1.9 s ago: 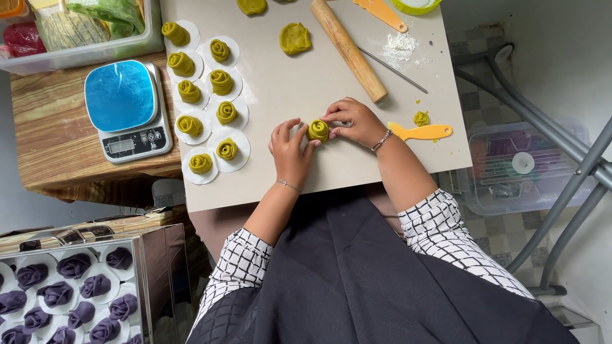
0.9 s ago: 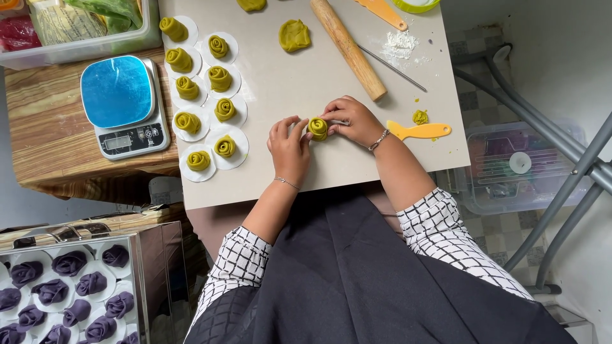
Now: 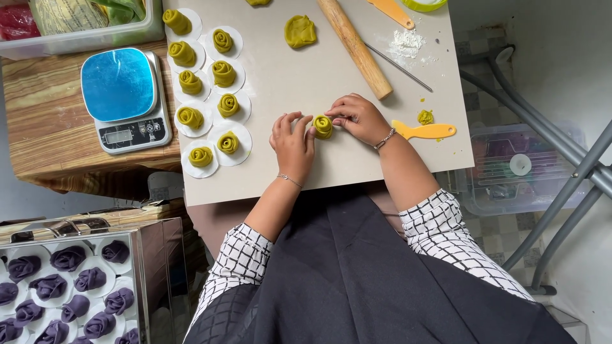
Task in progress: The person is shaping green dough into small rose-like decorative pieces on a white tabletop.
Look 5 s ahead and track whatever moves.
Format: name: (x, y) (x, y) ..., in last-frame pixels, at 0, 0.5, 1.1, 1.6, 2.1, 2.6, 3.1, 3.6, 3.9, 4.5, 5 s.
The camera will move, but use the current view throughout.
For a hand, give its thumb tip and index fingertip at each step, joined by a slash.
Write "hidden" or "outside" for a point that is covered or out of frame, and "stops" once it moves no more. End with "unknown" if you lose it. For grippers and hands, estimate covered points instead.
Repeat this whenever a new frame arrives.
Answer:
left hand: (313, 129)/(311, 120) (323, 132)/(314, 121) (315, 133)/(312, 122) (312, 132)/(312, 122) (313, 131)/(311, 125) (320, 134)/(311, 125) (323, 137)/(310, 124) (324, 138)/(313, 120) (355, 149)/(359, 136) (379, 120)/(385, 105) (381, 115)/(384, 102)
right hand: (330, 122)/(328, 116) (328, 132)/(328, 119) (331, 125)/(328, 118) (331, 123)/(330, 118) (331, 121)/(331, 119) (331, 122)/(331, 118) (331, 117)/(331, 118) (329, 133)/(328, 117) (352, 108)/(350, 95) outside outside

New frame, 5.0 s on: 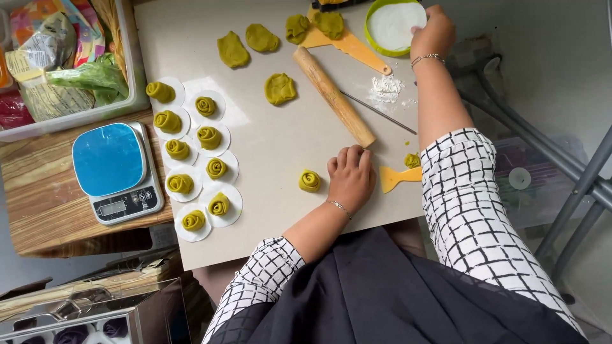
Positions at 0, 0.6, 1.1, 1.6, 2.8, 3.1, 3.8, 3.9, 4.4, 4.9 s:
green dough rose: (309, 181) (309, 181) (309, 181) (309, 181) (309, 181) (308, 182) (306, 180) (303, 178) (311, 176) (287, 198)
round white paper liner: (398, 26) (387, 131) (308, 203) (281, 203) (262, 209) (262, 209) (270, 208) (272, 208) (278, 207) (283, 209)
small orange plastic scraper: (405, 176) (405, 176) (409, 177) (410, 173) (365, 186) (356, 188) (337, 183) (334, 184) (341, 182) (318, 199)
left hand: (366, 169)/(367, 157) (381, 186)/(371, 161) (302, 204)/(290, 194) (278, 204)/(265, 187) (310, 197)/(293, 175) (314, 191)/(302, 170) (309, 188)/(298, 173) (308, 188)/(295, 171) (273, 195)/(273, 192) (285, 235)/(280, 217)
right hand: (416, 29)/(426, 16) (403, 127)/(406, 129) (420, 171)/(427, 162) (430, 182)/(440, 171) (385, 190)/(383, 183) (374, 192)/(372, 184) (354, 186)/(351, 179) (349, 185)/(347, 179) (360, 183)/(358, 177) (335, 196)/(332, 192)

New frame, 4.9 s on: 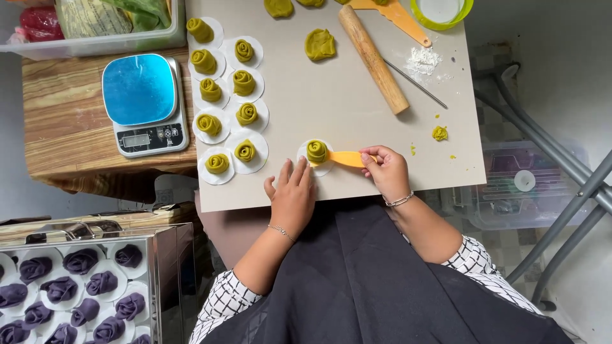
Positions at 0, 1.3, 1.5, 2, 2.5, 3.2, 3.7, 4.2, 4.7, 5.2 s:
green dough rose: (317, 151) (315, 154) (314, 153) (310, 152) (308, 152) (312, 152) (312, 152) (295, 124) (284, 106) (283, 105)
round white paper liner: (316, 158) (312, 151) (312, 151) (312, 151) (312, 151) (312, 151) (312, 155) (295, 126) (284, 109) (283, 108)
small orange plastic scraper: (344, 159) (343, 149) (343, 150) (341, 151) (344, 155) (351, 154) (369, 123) (369, 131) (392, 125) (397, 128)
left hand: (311, 186)/(309, 168) (322, 171)/(297, 141) (323, 164)/(310, 140) (322, 162)/(306, 144) (321, 159)/(303, 143) (315, 166)/(295, 142) (341, 192)/(322, 167) (330, 159)/(310, 135) (321, 136)/(298, 116) (317, 135)/(296, 117)
right hand: (365, 154)/(361, 151) (360, 139)/(357, 137) (359, 140)/(357, 139) (360, 143)/(356, 141) (361, 148)/(357, 144) (369, 148)/(364, 144) (389, 134)/(388, 127) (387, 149)/(391, 140) (410, 146)/(408, 136) (343, 97)/(352, 76)

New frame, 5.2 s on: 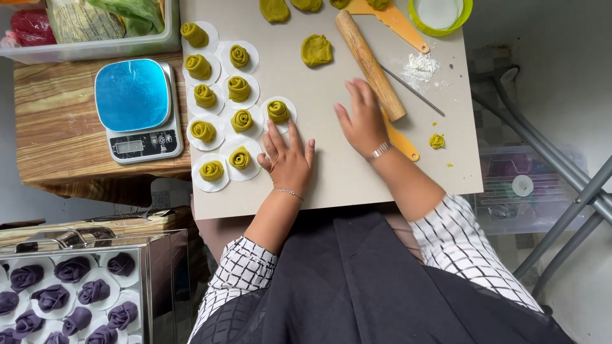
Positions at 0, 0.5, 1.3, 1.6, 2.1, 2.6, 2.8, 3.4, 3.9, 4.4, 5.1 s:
piece of green dough: (317, 51) (308, 51) (330, 136) (340, 145) (344, 145) (343, 143) (346, 145) (339, 140) (336, 142) stops
left hand: (312, 142)/(291, 124) (310, 138)/(287, 119) (307, 143)/(290, 125) (334, 156)/(332, 135) (339, 153)/(339, 136) (338, 142)/(337, 142) (340, 142)/(338, 143) (327, 139)/(324, 122) (339, 151)/(321, 114) (321, 144)/(328, 129) (333, 150)/(333, 132)
right hand: (338, 104)/(347, 83) (303, 64)/(300, 45) (329, 144)/(324, 136) (338, 154)/(334, 134) (340, 150)/(341, 133) (348, 141)/(341, 137) (358, 139)/(348, 131) (328, 154)/(353, 131) (328, 162)/(342, 127) (331, 147)/(333, 131) (335, 146)/(338, 141)

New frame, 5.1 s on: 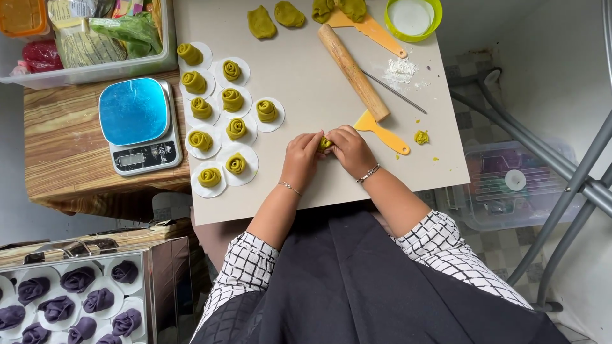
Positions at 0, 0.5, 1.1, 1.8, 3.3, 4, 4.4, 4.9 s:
left hand: (325, 150)/(323, 133) (319, 143)/(320, 141) (321, 143)/(317, 129) (319, 150)/(313, 145) (327, 158)/(328, 129) (315, 145)/(317, 124) (318, 145)/(321, 125) (317, 146)/(321, 127)
right hand: (325, 145)/(328, 140) (336, 140)/(328, 140) (335, 141)/(322, 133) (322, 157)/(317, 133) (327, 146)/(323, 131) (323, 149)/(325, 120) (334, 140)/(328, 137) (325, 146)/(331, 125)

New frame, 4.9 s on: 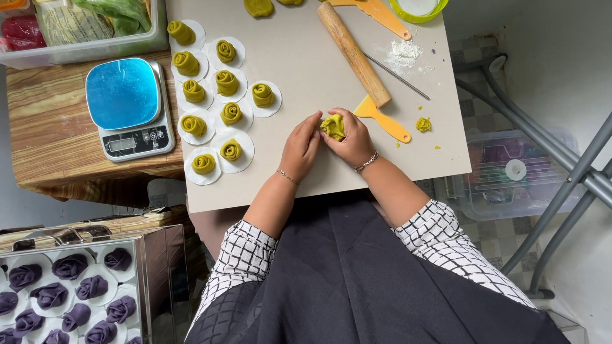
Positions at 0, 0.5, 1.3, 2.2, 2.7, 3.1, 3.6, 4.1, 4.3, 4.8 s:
piece of green dough: (333, 126) (334, 126) (325, 128) (335, 129) (330, 126) (333, 126) (317, 128) (321, 141) (311, 135) (313, 140)
left hand: (315, 133)/(320, 113) (327, 135)/(328, 110) (318, 131)/(322, 114) (332, 145)/(328, 115) (316, 135)/(318, 113) (323, 143)/(324, 114) (328, 140)/(308, 106) (317, 133)/(323, 134) (320, 130)/(321, 131) (330, 131)/(324, 136)
right hand: (324, 133)/(330, 111) (330, 128)/(327, 119) (329, 128)/(316, 113) (326, 135)/(323, 127) (320, 138)/(323, 108) (326, 133)/(331, 120) (321, 140)/(315, 112) (315, 145)/(317, 121) (320, 151)/(316, 127) (343, 123)/(339, 116)

